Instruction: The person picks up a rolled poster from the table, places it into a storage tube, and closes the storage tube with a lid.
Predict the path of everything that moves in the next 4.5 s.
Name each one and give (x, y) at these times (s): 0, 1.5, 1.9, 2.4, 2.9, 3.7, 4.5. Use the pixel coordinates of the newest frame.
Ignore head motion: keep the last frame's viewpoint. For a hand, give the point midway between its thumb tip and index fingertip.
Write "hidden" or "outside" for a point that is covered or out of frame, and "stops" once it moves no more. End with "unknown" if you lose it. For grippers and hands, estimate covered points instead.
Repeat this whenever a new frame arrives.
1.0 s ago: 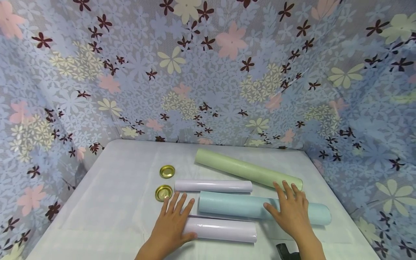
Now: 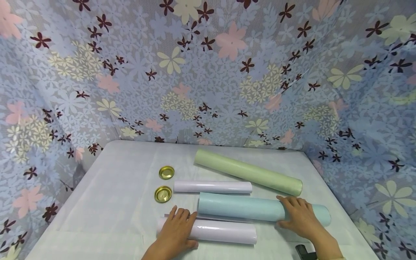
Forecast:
thick white rolled poster: (207, 230) (206, 232) (206, 234) (204, 233) (199, 228) (178, 215) (161, 206)
light blue storage tube: (263, 209) (263, 209) (263, 210) (263, 209) (266, 205) (271, 202) (279, 202)
left hand: (202, 228) (202, 232) (201, 233) (200, 231) (195, 227) (176, 216) (160, 208)
right hand: (281, 210) (279, 210) (279, 210) (280, 209) (282, 205) (288, 204) (294, 203)

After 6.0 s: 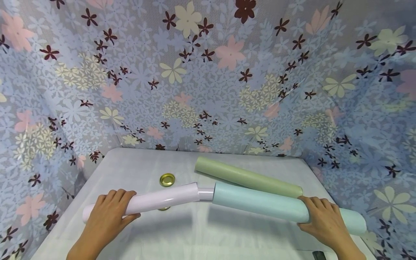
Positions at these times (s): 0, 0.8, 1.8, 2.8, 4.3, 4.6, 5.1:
thick white rolled poster: (142, 203) (143, 203) (150, 204) (155, 205) (171, 204) (176, 204) (182, 206)
light blue storage tube: (287, 208) (285, 209) (282, 210) (279, 210) (275, 210) (272, 209) (269, 209)
left hand: (143, 205) (144, 205) (151, 207) (156, 207) (170, 204) (175, 204) (181, 206)
right hand: (301, 211) (301, 212) (298, 211) (296, 211) (292, 210) (290, 209) (286, 209)

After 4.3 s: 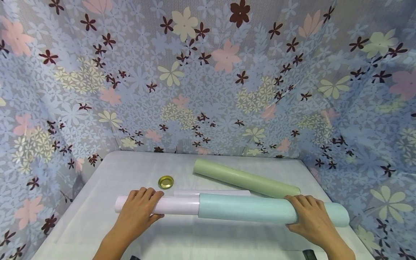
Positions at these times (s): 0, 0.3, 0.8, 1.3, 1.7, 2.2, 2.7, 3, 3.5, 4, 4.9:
thick white rolled poster: (170, 205) (175, 206) (180, 207) (184, 208) (185, 208) (185, 209) (185, 210) (184, 210) (178, 208) (173, 208) (170, 209)
light blue storage tube: (272, 210) (270, 210) (267, 210) stops
left hand: (169, 205) (173, 206) (179, 207) (186, 208) (190, 208) (194, 209) (193, 210) (192, 209) (175, 205) (162, 206) (158, 207)
right hand: (290, 210) (287, 210) (284, 210) stops

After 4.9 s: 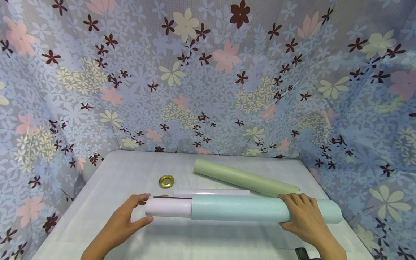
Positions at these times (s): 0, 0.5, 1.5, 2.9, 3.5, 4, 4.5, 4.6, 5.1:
thick white rolled poster: (171, 207) (169, 208) (169, 210) (175, 208) (178, 208) (182, 208) (184, 208) (184, 208) hidden
left hand: (158, 205) (158, 205) (159, 206) (172, 205) (179, 206) (184, 205) (188, 205) (189, 206) (191, 207)

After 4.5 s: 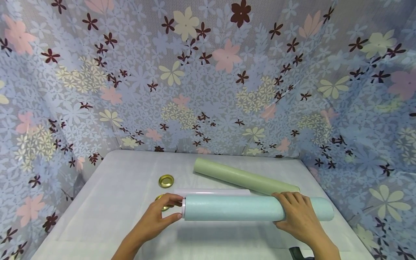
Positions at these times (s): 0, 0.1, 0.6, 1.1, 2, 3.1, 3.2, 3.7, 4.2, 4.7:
left hand: (188, 205) (189, 206) (191, 207) (193, 206) (182, 200) (172, 197) stops

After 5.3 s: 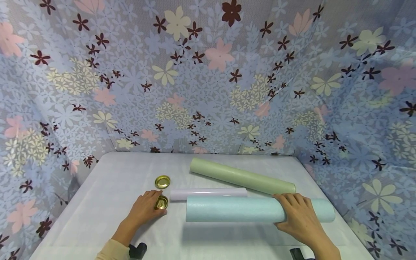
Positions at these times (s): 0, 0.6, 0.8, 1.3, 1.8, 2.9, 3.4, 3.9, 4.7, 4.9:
gold metal lid: (160, 203) (160, 203) (160, 203) (160, 203) (160, 203) (159, 202) (158, 199) (156, 197) (155, 193) (155, 192)
left hand: (170, 201) (171, 201) (171, 201) (171, 201) (170, 202) (169, 200) (167, 196) (167, 193) (167, 189) (167, 188)

